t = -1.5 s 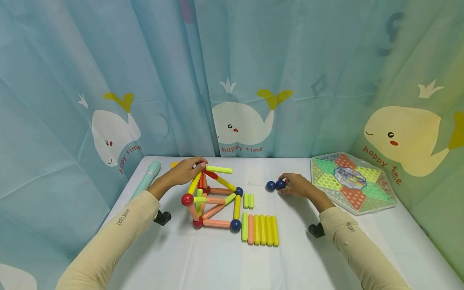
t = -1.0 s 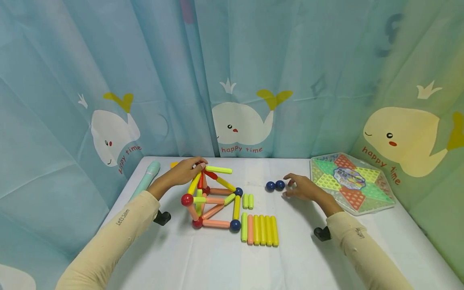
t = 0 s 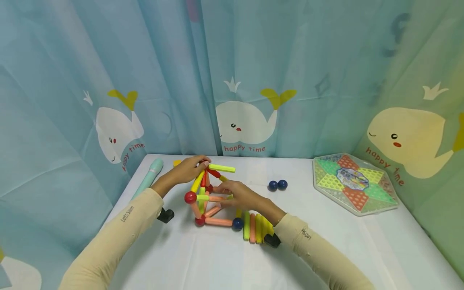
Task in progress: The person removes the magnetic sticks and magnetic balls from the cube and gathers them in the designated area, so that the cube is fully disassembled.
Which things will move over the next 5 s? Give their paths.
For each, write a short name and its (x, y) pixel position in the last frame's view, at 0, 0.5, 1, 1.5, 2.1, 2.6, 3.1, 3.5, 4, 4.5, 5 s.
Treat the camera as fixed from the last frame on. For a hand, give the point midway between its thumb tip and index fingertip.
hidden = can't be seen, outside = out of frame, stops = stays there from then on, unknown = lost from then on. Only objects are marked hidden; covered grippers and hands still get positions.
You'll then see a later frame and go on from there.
long pink magnetic stick: (218, 199) (218, 200) (220, 199) (241, 204) (272, 207) (293, 223) (285, 230) (284, 234) stops
right hand: (226, 199) (219, 201) (221, 200) (238, 190) (275, 206) (292, 220) (290, 223) (290, 221) (289, 219) (249, 170) (227, 170)

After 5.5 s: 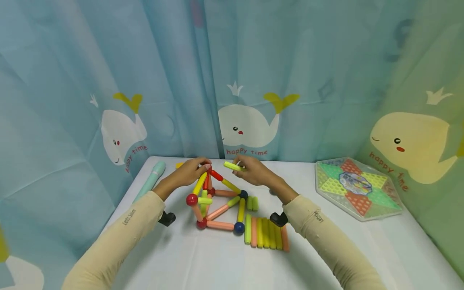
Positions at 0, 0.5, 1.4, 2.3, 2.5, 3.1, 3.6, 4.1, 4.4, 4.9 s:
long green magnetic stick: (234, 167) (263, 183) (303, 229) (296, 236) (296, 236) (301, 234) stops
right hand: (242, 170) (267, 181) (301, 219) (297, 226) (296, 226) (297, 223) (276, 209) (223, 200) (214, 202) (208, 206)

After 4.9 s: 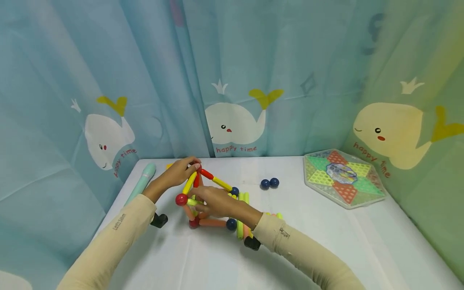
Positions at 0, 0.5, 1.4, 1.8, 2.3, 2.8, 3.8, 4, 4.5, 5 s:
short green magnetic stick: (194, 202) (195, 201) (216, 191) (240, 193) (255, 198) (253, 199) stops
right hand: (199, 205) (200, 204) (219, 192) (246, 196) (261, 200) (259, 202) (259, 199) (260, 198) (259, 196) (247, 187)

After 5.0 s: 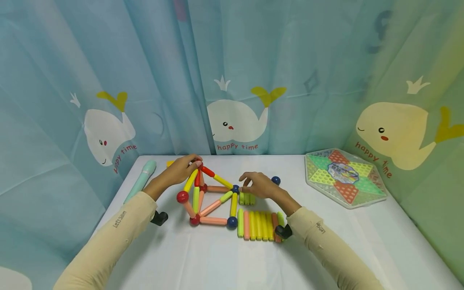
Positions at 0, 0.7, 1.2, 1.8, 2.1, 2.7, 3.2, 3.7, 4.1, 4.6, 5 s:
long yellow magnetic stick: (223, 181) (222, 180) (224, 180) (225, 180) (226, 179) (231, 178) (234, 179) (255, 181) (285, 201) (295, 225) (290, 227)
right hand: (248, 186) (233, 184) (235, 184) (235, 184) (236, 184) (239, 183) (241, 183) (260, 179) (288, 196) (298, 217) (294, 216)

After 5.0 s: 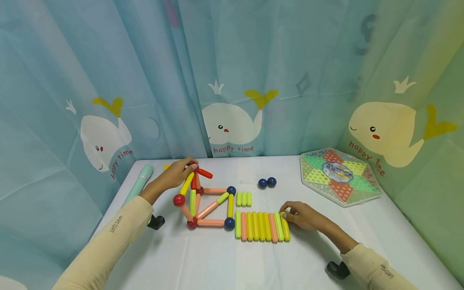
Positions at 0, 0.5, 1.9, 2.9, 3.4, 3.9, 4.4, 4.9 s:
short red magnetic stick: (205, 173) (205, 173) (205, 172) (215, 173) (248, 184) (257, 196) (254, 198) (253, 198)
right hand: (290, 215) (290, 213) (212, 174) (219, 176) (254, 186) (265, 198) (262, 201) (260, 199)

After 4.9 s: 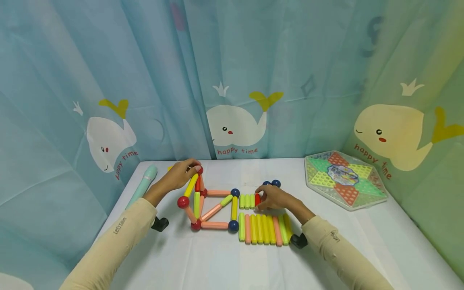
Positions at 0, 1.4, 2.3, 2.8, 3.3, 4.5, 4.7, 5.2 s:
magnetic stick and ball structure: (210, 203) (199, 207) (189, 209) (195, 212) (202, 212) stops
left hand: (210, 168) (194, 174) (174, 197) (186, 200) (196, 206) (200, 206) stops
right hand: (264, 202) (233, 214) (225, 201) (216, 215) (229, 204) stops

